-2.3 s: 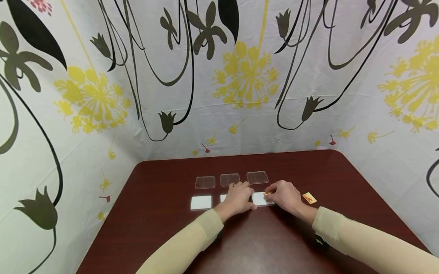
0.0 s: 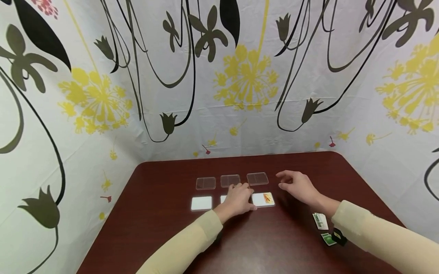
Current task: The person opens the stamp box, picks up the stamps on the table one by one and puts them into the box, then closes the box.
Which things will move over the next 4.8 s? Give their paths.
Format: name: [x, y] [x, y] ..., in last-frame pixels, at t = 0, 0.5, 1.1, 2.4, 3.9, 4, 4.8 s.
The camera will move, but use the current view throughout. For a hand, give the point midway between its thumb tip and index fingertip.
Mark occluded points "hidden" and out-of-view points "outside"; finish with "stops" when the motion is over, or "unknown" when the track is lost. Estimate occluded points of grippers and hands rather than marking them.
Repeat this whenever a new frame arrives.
orange stamp: [309, 199] [309, 199] [309, 199] [306, 198] [273, 192] [270, 193] [258, 198]
right hand: [281, 181] [298, 181] [311, 195] [309, 197] [277, 188] [275, 189] [264, 195]

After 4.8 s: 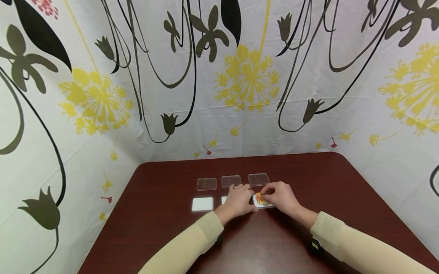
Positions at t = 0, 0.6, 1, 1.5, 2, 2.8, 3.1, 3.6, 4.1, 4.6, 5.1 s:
right hand: [266, 196] [265, 197] [265, 198] [264, 197] [264, 192] [276, 187] [284, 187] [298, 190] [315, 211] [319, 220] [320, 222]

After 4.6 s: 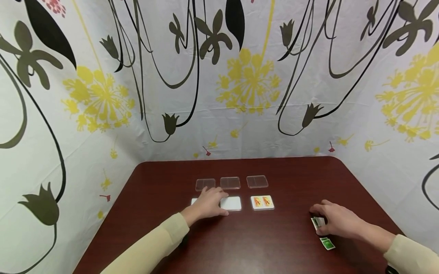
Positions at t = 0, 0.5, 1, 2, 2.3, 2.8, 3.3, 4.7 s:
white stamp with green print: [319, 225] [318, 224] [318, 224] [318, 222] [315, 218] [306, 211] [285, 206] [237, 200]
right hand: [317, 223] [318, 224] [319, 225] [318, 223] [316, 215] [306, 207] [287, 202] [240, 195]

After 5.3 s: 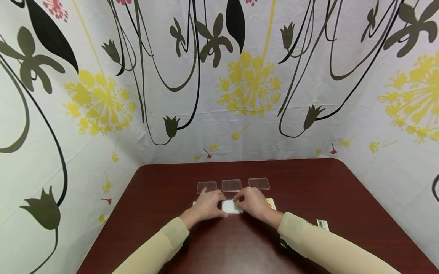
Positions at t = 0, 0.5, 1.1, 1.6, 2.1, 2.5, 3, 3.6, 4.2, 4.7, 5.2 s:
right hand: [240, 202] [241, 202] [239, 202] [240, 193] [252, 192] [277, 188] [311, 196] [320, 210] [326, 226] [323, 226] [321, 227]

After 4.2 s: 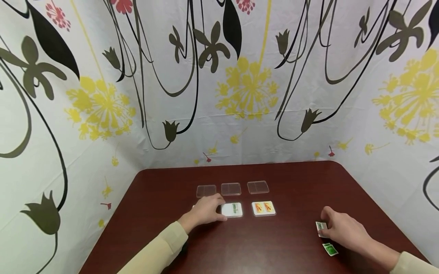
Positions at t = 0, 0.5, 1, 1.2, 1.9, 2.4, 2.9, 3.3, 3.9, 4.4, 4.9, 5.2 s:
white stamp with green print: [322, 229] [319, 227] [319, 228] [319, 227] [310, 213] [295, 207] [278, 203] [266, 199] [247, 193] [233, 198] [227, 204] [227, 207]
right hand: [324, 227] [321, 228] [320, 228] [319, 227] [310, 212] [296, 204] [280, 199] [269, 196] [250, 189] [238, 194] [231, 200] [229, 203]

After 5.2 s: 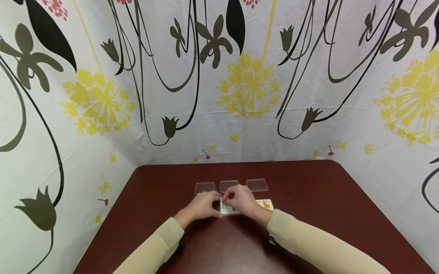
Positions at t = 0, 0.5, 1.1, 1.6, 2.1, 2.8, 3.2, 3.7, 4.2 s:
left hand: [227, 208] [228, 207] [227, 207] [227, 208] [227, 206] [217, 202] [210, 203] [202, 207] [201, 209]
right hand: [228, 201] [229, 202] [230, 200] [229, 200] [232, 194] [261, 198] [285, 209] [315, 233] [325, 248]

